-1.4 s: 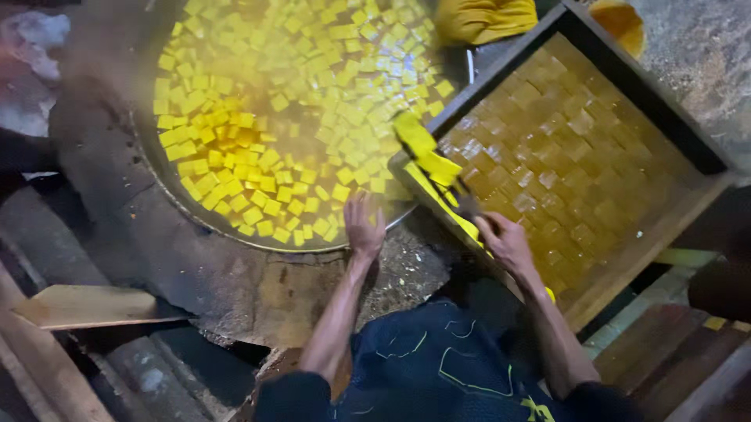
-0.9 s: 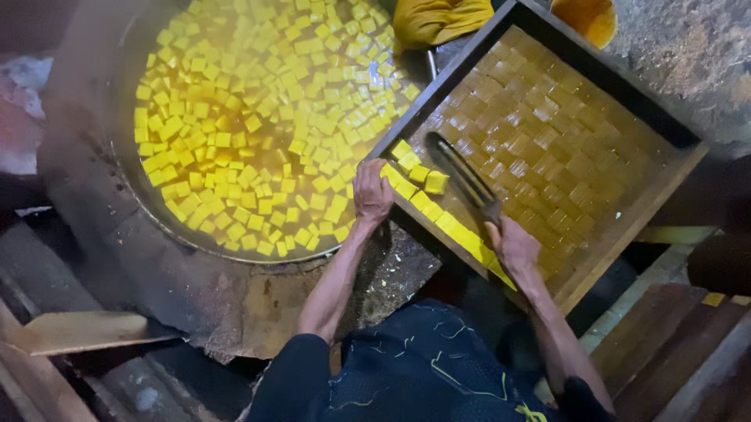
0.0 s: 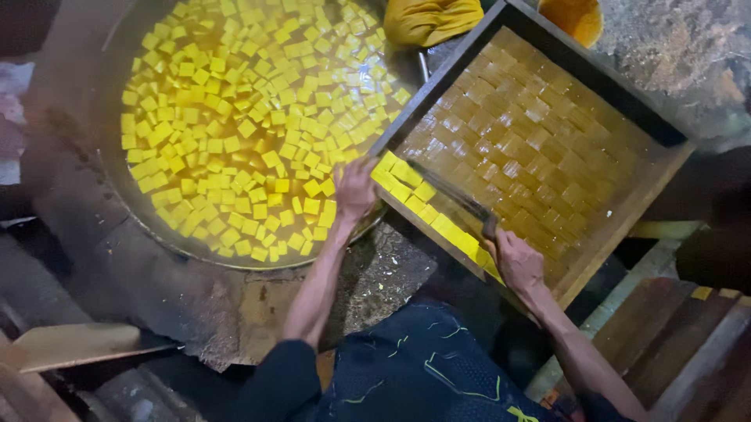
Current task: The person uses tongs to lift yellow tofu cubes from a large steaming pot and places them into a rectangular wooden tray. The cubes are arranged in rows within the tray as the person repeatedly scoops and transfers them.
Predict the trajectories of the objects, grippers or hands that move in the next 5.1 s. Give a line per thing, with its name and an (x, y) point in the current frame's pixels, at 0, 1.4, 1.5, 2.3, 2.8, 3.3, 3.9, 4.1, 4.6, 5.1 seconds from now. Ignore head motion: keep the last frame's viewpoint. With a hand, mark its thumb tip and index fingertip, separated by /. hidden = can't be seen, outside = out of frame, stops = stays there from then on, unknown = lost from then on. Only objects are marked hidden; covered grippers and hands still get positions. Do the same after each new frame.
long slotted metal spatula: (458, 197) (274, 177) (276, 176) (243, 156) (291, 193) (259, 153) (223, 129) (215, 125) (453, 204) (503, 207)
batch of yellow tofu cubes: hidden (247, 154) (250, 154) (217, 131) (276, 177) (240, 139) (196, 109) (188, 102) (431, 175) (466, 207)
left hand: (371, 183)/(373, 159) (292, 263)/(279, 249) (292, 262)/(279, 248) (285, 260)/(275, 248) (290, 263)/(279, 252) (288, 261)/(278, 250) (294, 261)/(284, 251) (293, 256)/(284, 248) (343, 233)/(334, 217) (427, 204)/(426, 185)
right hand: (486, 246)/(498, 239) (296, 195)/(307, 204) (300, 196)/(311, 204) (267, 177)/(279, 189) (309, 208)/(326, 216) (277, 175)/(293, 178) (251, 157)/(264, 164) (260, 164)/(267, 171) (486, 242)/(487, 238) (531, 256)/(543, 250)

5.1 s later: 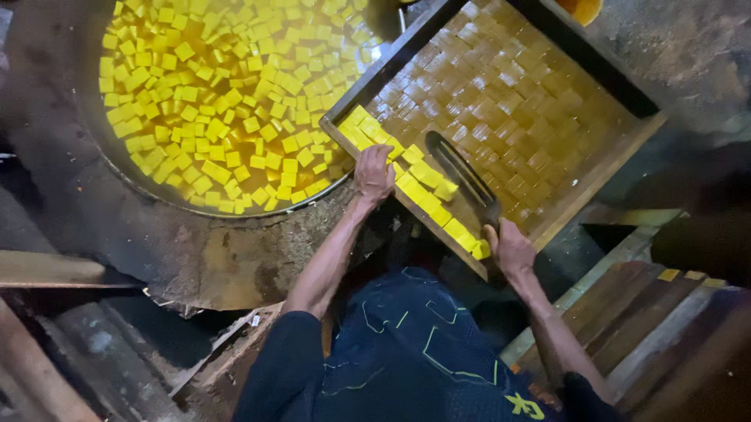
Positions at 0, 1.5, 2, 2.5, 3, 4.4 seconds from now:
long slotted metal spatula: (466, 179) (269, 156) (256, 147) (240, 112) (260, 136) (267, 141)
left hand: (391, 168)/(391, 148) (270, 216)/(259, 205) (265, 212)/(254, 201) (267, 212)/(257, 200) (270, 212)/(259, 201) (264, 211)/(254, 200)
right hand: (487, 229)/(500, 225) (298, 178)/(305, 186) (274, 169)/(286, 181) (256, 133)/(268, 143) (288, 162)/(297, 168) (276, 155)/(291, 163)

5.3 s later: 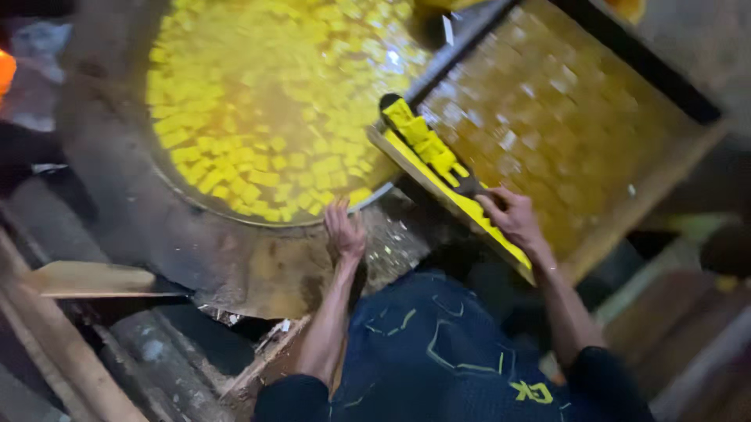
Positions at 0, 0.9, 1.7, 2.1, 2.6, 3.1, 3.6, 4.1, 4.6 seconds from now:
long slotted metal spatula: (439, 158) (580, 242) (624, 226) (517, 181) (320, 175) (302, 164) (270, 143) (282, 143) (320, 158)
batch of yellow tofu cubes: (422, 141) (507, 231) (501, 224) (515, 229) (532, 236) (532, 236) hidden hidden hidden
batch of yellow tofu cubes: hidden hidden hidden hidden hidden hidden hidden (270, 130) (300, 143)
left hand: (358, 212)/(346, 199) (491, 220)/(499, 202) (549, 258)/(545, 237) (448, 231)/(446, 212) (324, 227)/(303, 212) (323, 222)/(303, 208) (320, 222)/(309, 204) (326, 219)/(304, 207) (326, 220)/(305, 208)
right hand: (480, 199)/(481, 195) (617, 298)/(630, 297) (639, 290)/(652, 289) (544, 242)/(542, 243) (347, 191)/(359, 191) (326, 182)/(338, 190) (282, 160)/(295, 172) (318, 177)/(322, 179) (336, 174)/(343, 173)

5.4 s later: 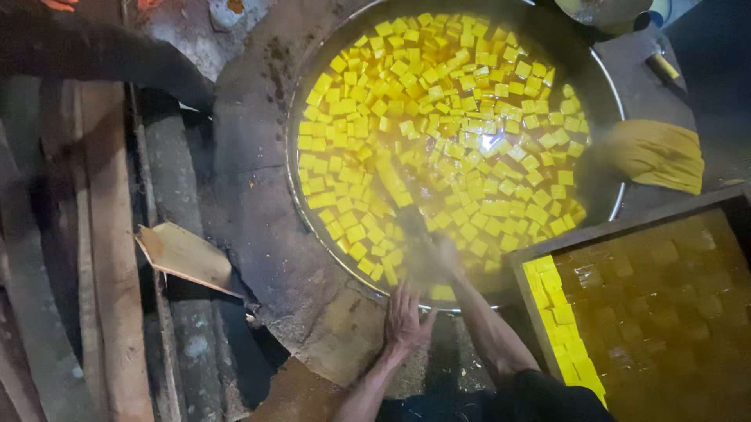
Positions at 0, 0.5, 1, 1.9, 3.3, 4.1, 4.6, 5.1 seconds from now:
long slotted metal spatula: (406, 211) (472, 225) (623, 353) (652, 352) (421, 225) (398, 208) (442, 245) (425, 211)
batch of yellow tofu cubes: (392, 179) (466, 198) (626, 328) (583, 302) (567, 286) stops
batch of yellow tofu cubes: hidden hidden hidden hidden hidden (383, 177) (397, 177) (412, 176)
left hand: (434, 310)/(417, 285) (431, 312)/(415, 285) (539, 332)/(538, 307) (582, 335)/(595, 316) (384, 265)/(380, 253) (380, 259)/(372, 245) stops
right hand: (422, 236)/(426, 235) (501, 286)/(496, 286) (640, 406)/(635, 408) (636, 403)/(641, 404) (435, 248)/(443, 252) (422, 251)/(425, 253) (449, 274)/(454, 278) (437, 243)/(435, 248)

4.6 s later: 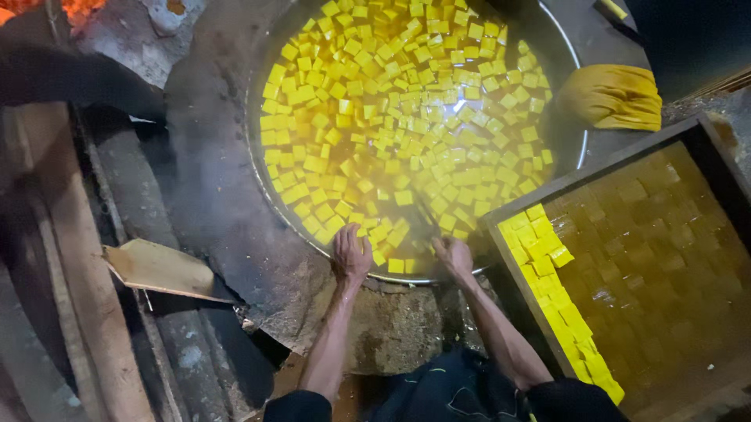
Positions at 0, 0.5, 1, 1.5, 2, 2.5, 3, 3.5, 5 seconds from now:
long slotted metal spatula: (424, 211) (400, 179) (578, 263) (618, 311) (627, 308) (425, 211) (400, 194) (388, 185) (407, 208)
batch of yellow tofu cubes: (369, 150) (385, 147) (563, 221) (583, 274) (570, 275) stops
left hand: (366, 238)/(357, 224) (364, 238)/(355, 225) (472, 240)/(471, 224) (551, 258)/(563, 243) (542, 255)/(565, 239) (396, 253)/(395, 234) (383, 258)/(381, 237) stops
right hand: (434, 237)/(440, 241) (416, 208)/(416, 213) (606, 316)/(603, 310) (633, 366)/(647, 367) (639, 371)/(658, 370) (454, 251)/(454, 257) (413, 215)/(417, 221) (397, 198)/(409, 205) (427, 240)/(432, 243)

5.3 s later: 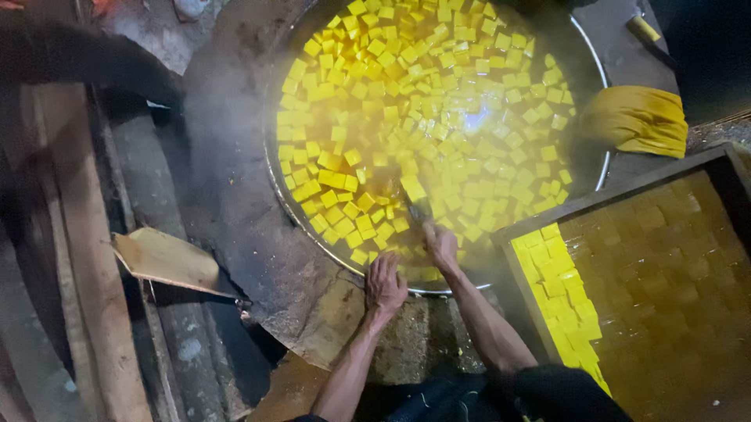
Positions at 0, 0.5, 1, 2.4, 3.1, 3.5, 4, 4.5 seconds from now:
long slotted metal spatula: (415, 202) (451, 182) (637, 357) (660, 363) (430, 218) (430, 191) (643, 384) outside
batch of yellow tofu cubes: (412, 184) (439, 156) (623, 329) (598, 367) (598, 367) (598, 367) hidden hidden
single yellow tofu cube: hidden hidden hidden hidden hidden (425, 156) (644, 341) outside
left hand: (399, 275)/(396, 255) (399, 268)/(394, 249) (508, 299)/(519, 278) (513, 298)/(528, 279) (405, 280)/(394, 261) (407, 276)/(395, 259) (495, 307)/(499, 289) (631, 421)/(649, 404)
right hand: (425, 225)/(428, 235) (477, 234)/(469, 238) outside/(662, 418) outside (440, 244)/(452, 249) (443, 239)/(440, 243) outside outside

